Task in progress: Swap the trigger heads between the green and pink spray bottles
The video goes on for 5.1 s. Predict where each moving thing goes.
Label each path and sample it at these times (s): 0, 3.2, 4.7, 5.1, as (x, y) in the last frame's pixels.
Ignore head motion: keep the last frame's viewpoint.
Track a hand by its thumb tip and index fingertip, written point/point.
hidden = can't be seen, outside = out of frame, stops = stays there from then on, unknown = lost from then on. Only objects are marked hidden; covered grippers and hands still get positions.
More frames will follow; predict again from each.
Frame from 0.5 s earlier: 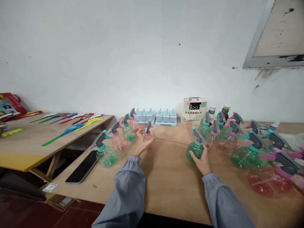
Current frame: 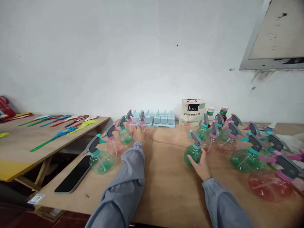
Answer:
green spray bottle: (194, 152) (164, 165) (136, 138) (137, 134)
pink spray bottle: (212, 140) (191, 148) stops
left hand: (146, 129)/(141, 126) (163, 150)/(165, 144) (140, 136)/(133, 131) (141, 131)/(134, 127)

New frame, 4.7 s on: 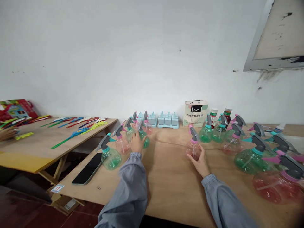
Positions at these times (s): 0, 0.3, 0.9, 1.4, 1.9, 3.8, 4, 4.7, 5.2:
pink spray bottle: (193, 147) (193, 147) (187, 151) (176, 156) (174, 157) hidden (174, 164) stops
green spray bottle: (206, 132) (206, 132) (206, 132) (206, 132) (207, 132) (199, 149) stops
left hand: (145, 136)/(139, 131) (146, 132)/(140, 127) (164, 137)/(156, 131) (180, 149)/(176, 138) (174, 145)/(173, 143) unknown
right hand: (188, 154)/(198, 145) (188, 155)/(198, 145) (183, 158)/(191, 147) (205, 142)/(212, 139) (201, 135)/(213, 135) (193, 150)/(197, 149) (194, 151)/(197, 149) (194, 151)/(203, 144) (195, 151)/(204, 144)

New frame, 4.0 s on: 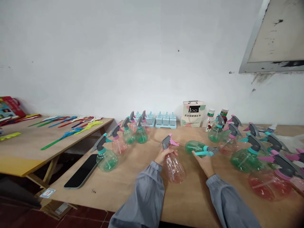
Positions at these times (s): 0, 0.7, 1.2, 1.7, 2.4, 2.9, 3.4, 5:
pink spray bottle: (173, 164) (174, 163) (175, 163) (170, 159) (143, 152) (138, 148) (133, 143) (133, 143)
green spray bottle: (197, 149) (195, 151) (196, 150) (198, 153) (196, 154) (195, 153) (193, 155) (166, 166)
pink spray bottle: (272, 181) (272, 181) (272, 181) (272, 181) (272, 181) (272, 181) (272, 181) (221, 161)
left hand: (174, 150)/(175, 145) (174, 149)/(175, 144) (177, 150)/(177, 144) (172, 145)/(168, 140) (146, 147)/(142, 145) unknown
right hand: (192, 151)/(195, 149) (193, 151)/(201, 143) (193, 151)/(202, 143) (195, 151)/(201, 145) (192, 152)/(200, 149) (194, 153)/(199, 145) (191, 155)/(196, 148) (216, 169)/(229, 158)

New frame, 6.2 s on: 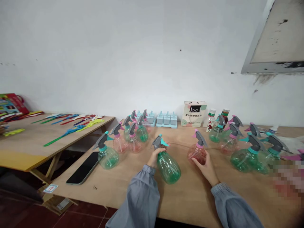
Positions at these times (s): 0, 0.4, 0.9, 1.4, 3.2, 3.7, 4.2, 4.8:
green spray bottle: (168, 164) (168, 166) (168, 164) (168, 165) (125, 154) stops
pink spray bottle: (198, 152) (197, 152) (197, 152) (197, 153) (187, 157) (173, 158) (172, 164) (174, 164)
green spray bottle: (247, 156) (247, 156) (247, 156) (247, 156) (247, 156) (248, 157) (216, 158) (200, 157)
left hand: (165, 148)/(166, 144) (168, 150)/(169, 146) (166, 147)/(167, 144) (167, 148)/(167, 146) (193, 159)/(180, 138) (175, 146)/(174, 140) (169, 147)/(172, 138) (171, 147)/(173, 143)
right hand: (193, 159)/(201, 148) (193, 158)/(201, 148) (193, 159)/(201, 149) (193, 159)/(201, 149) (181, 164)/(190, 153) (233, 153)/(261, 153) (207, 157)/(224, 153) (194, 159)/(208, 153)

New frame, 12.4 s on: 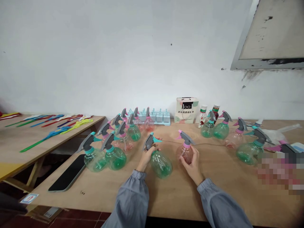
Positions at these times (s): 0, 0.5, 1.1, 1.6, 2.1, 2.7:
green spray bottle: (160, 161) (160, 163) (146, 142) (146, 132) stops
pink spray bottle: (186, 151) (186, 151) (186, 152) (186, 151) (184, 152) (170, 156)
left hand: (157, 147)/(157, 145) (156, 147)/(158, 145) (146, 132)/(142, 129) (147, 121)/(145, 120) (174, 145)/(162, 129) (172, 151)/(166, 137)
right hand: (182, 156)/(190, 145) (182, 156)/(190, 145) (182, 156)/(190, 145) (182, 156)/(190, 145) (179, 157)/(187, 147) (204, 124)/(215, 123)

